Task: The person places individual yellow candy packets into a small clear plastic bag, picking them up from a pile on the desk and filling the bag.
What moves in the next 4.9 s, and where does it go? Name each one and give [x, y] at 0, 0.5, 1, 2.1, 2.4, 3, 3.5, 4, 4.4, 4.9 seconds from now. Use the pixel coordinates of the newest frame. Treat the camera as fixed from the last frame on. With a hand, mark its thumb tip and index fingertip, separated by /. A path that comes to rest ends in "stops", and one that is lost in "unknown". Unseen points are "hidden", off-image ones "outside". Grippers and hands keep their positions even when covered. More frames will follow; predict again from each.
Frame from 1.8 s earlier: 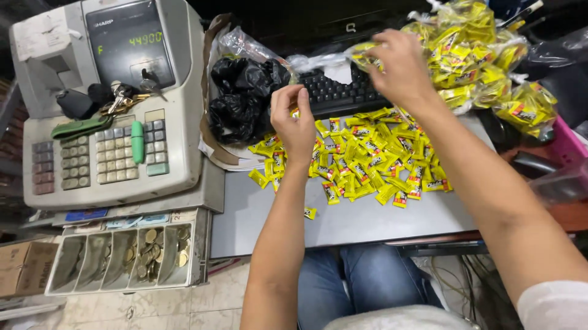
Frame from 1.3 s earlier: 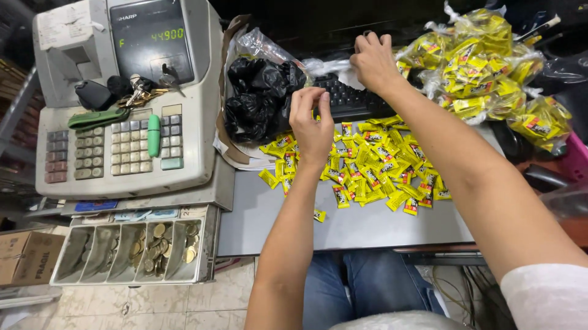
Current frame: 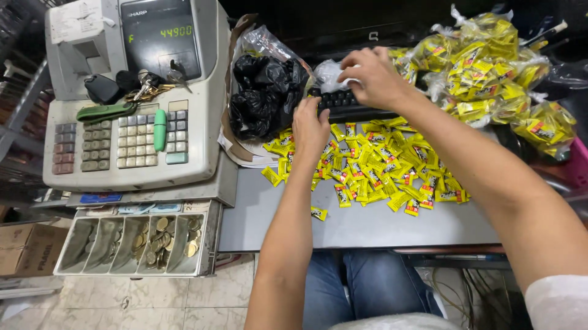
small clear plastic bag: hidden hidden hidden [319, 86] [319, 86] [319, 88] [340, 110] [330, 238] [333, 238] [337, 230]
bundle of whitish plastic bags: [333, 75] [324, 75] [325, 84] [342, 85] [342, 88] [368, 86] [370, 82] [353, 83] stops
reddish pencil: hidden hidden hidden hidden hidden [409, 108] [409, 108] [409, 108] [405, 109] [249, 149]
left hand: [325, 111]/[320, 98] [325, 110]/[321, 100] [334, 119]/[339, 93] [328, 99]/[324, 89] [323, 97]/[324, 98] [323, 95]/[324, 100] [305, 119]/[303, 116] [261, 270]/[270, 272] [310, 246]/[288, 232] [292, 198]/[266, 198]
right hand: [351, 84]/[339, 82] [334, 84]/[330, 83] [331, 91]/[334, 94] [331, 97]/[330, 79] [329, 100]/[328, 91] [328, 98]/[322, 90] [348, 99]/[345, 98] [464, 132]/[460, 113] [418, 126]/[433, 132] [302, 169]/[295, 166]

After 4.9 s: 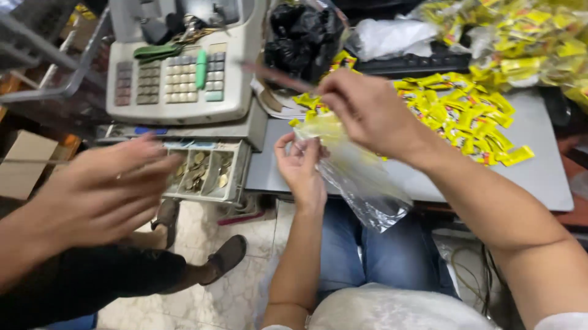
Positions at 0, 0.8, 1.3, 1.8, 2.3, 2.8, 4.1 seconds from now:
small clear plastic bag: [356, 174] [363, 100] [420, 47] [388, 64] [397, 49] [292, 6] [290, 5]
left hand: [316, 139]/[292, 138] [355, 121]/[344, 106] [373, 57]/[361, 54] [394, 70]/[378, 64] [374, 57]/[361, 57] [282, 49]/[294, 36] [289, 45]/[286, 31]
right hand: [327, 97]/[321, 95] [368, 70]/[368, 72] [476, 40]/[476, 28] [378, 91]/[387, 78] [411, 59]/[436, 32] [324, 75]/[335, 64] [315, 86]/[311, 88]

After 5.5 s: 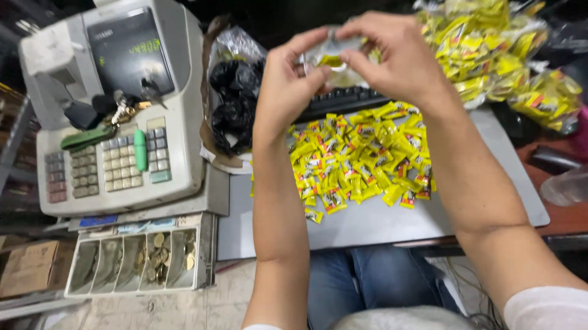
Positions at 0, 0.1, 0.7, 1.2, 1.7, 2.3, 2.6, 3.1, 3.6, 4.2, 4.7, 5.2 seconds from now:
small clear plastic bag: [333, 57] [326, 58] [302, 69] [328, 84] [336, 95] [305, 70] [295, 76] [300, 74] [328, 87] [321, 81] [328, 84] [340, 90]
yellow candy packet: [331, 61] [320, 70] [300, 93] hidden hidden hidden hidden hidden hidden hidden hidden hidden
bunch of yellow candy packets: hidden hidden hidden [353, 58] [349, 72] hidden hidden hidden hidden hidden hidden hidden
bunch of yellow candy packets: hidden hidden hidden hidden hidden hidden hidden hidden hidden hidden [391, 74] [359, 50]
left hand: [329, 71]/[329, 32] [317, 68]/[312, 28] [294, 68]/[289, 32] [323, 88]/[328, 55] [334, 88]/[342, 48] [300, 64]/[286, 22] [295, 62]/[280, 22] [294, 60]/[283, 25] [329, 79]/[325, 36] [318, 74]/[313, 34] [322, 76]/[320, 38] [339, 81]/[340, 41]
right hand: [342, 52]/[336, 39] [353, 39]/[346, 24] [334, 130]/[328, 132] [348, 59]/[347, 56] [346, 84]/[333, 49] [341, 122]/[350, 111] [326, 143]/[325, 126] [337, 123]/[331, 123] [330, 61]/[348, 56] [379, 126]/[376, 109] [383, 80]/[381, 73] [351, 54]/[363, 37]

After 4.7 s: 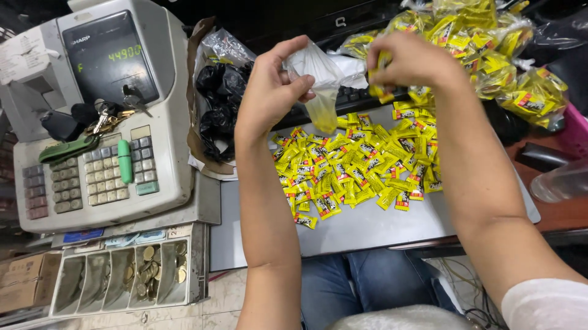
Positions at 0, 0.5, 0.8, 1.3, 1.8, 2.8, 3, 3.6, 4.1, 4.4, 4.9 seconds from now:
small clear plastic bag: [317, 87] [329, 93] [329, 95] [324, 96] [314, 80] [328, 95] [331, 94] [336, 98] [328, 95] [325, 91] [309, 79]
bunch of yellow candy packets: [380, 75] [348, 52] [344, 54] [340, 53] hidden hidden hidden hidden hidden hidden hidden
bunch of yellow candy packets: hidden hidden hidden hidden hidden [352, 52] [354, 52] [348, 30] [318, 39] hidden hidden
left hand: [311, 79]/[308, 40] [329, 84]/[328, 43] [328, 82]/[328, 43] [335, 82]/[331, 40] [310, 68]/[300, 27] [333, 83]/[330, 38] [331, 83]/[328, 38] [339, 88]/[338, 41] [327, 77]/[325, 38] [322, 77]/[314, 35] [304, 69]/[294, 31]
right hand: [373, 81]/[371, 74] [340, 56]/[352, 39] [340, 60]/[341, 38] [330, 64]/[336, 50] [353, 105]/[360, 88] [343, 70]/[341, 47] [352, 70]/[344, 43] [334, 44]/[346, 30] [329, 66]/[318, 46] [339, 102]/[321, 79] [356, 135]/[358, 118]

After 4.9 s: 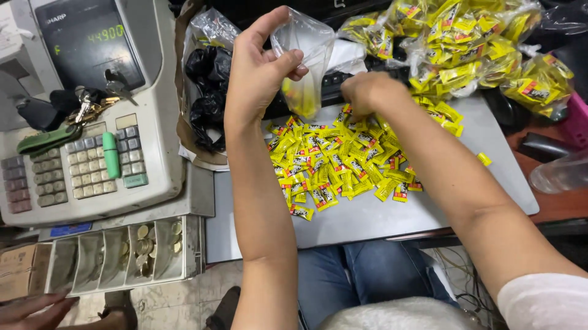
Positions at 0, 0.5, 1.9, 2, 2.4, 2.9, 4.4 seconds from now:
small clear plastic bag: [303, 64] [306, 67] [300, 65] [299, 67] [313, 72] [343, 80] [295, 70]
bunch of yellow candy packets: hidden hidden hidden [332, 126] [361, 41] [351, 27] hidden
left hand: [299, 53]/[288, 11] [300, 55]/[289, 14] [296, 51]/[281, 11] [295, 51]/[281, 11] [314, 62]/[310, 17] [337, 76]/[340, 24] [299, 53]/[285, 10]
right hand: [353, 124]/[355, 106] [366, 61]/[356, 60] [343, 125]/[335, 127] [342, 131]/[334, 128] [358, 40]/[373, 23] [346, 35]/[356, 18] [343, 40]/[325, 40]

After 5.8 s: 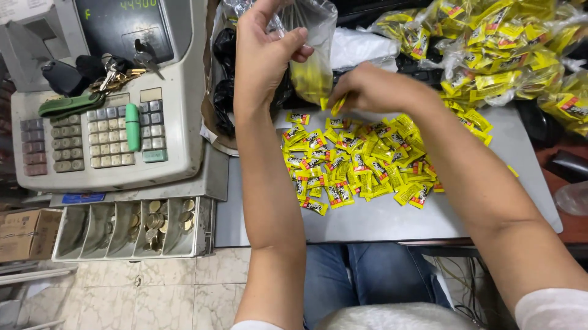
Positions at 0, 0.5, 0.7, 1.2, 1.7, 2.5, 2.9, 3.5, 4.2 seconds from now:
small clear plastic bag: [311, 55] [346, 76] [351, 78] [355, 78] [354, 77] [340, 63] [346, 66] [353, 77] [349, 51]
bunch of yellow candy packets: [336, 105] [376, 36] [379, 37] [378, 47] [380, 60] hidden hidden hidden hidden
bunch of yellow candy packets: hidden hidden hidden hidden hidden [373, 127] [398, 39] hidden hidden
left hand: [304, 31]/outside [352, 65]/[356, 10] [357, 67]/[363, 12] [368, 70]/[372, 16] [365, 66]/[369, 14] [333, 52]/[336, 6] [349, 57]/[351, 6] [325, 43]/[345, 37] [358, 48]/[370, 65]
right hand: [342, 114]/[328, 106] [386, 47]/[366, 33] [385, 42]/[371, 30] [379, 35]/[378, 30] [380, 49]/[369, 47] [381, 136]/[373, 127] [388, 46]/[390, 29] [352, 64]/[364, 14] [361, 93]/[367, 104]

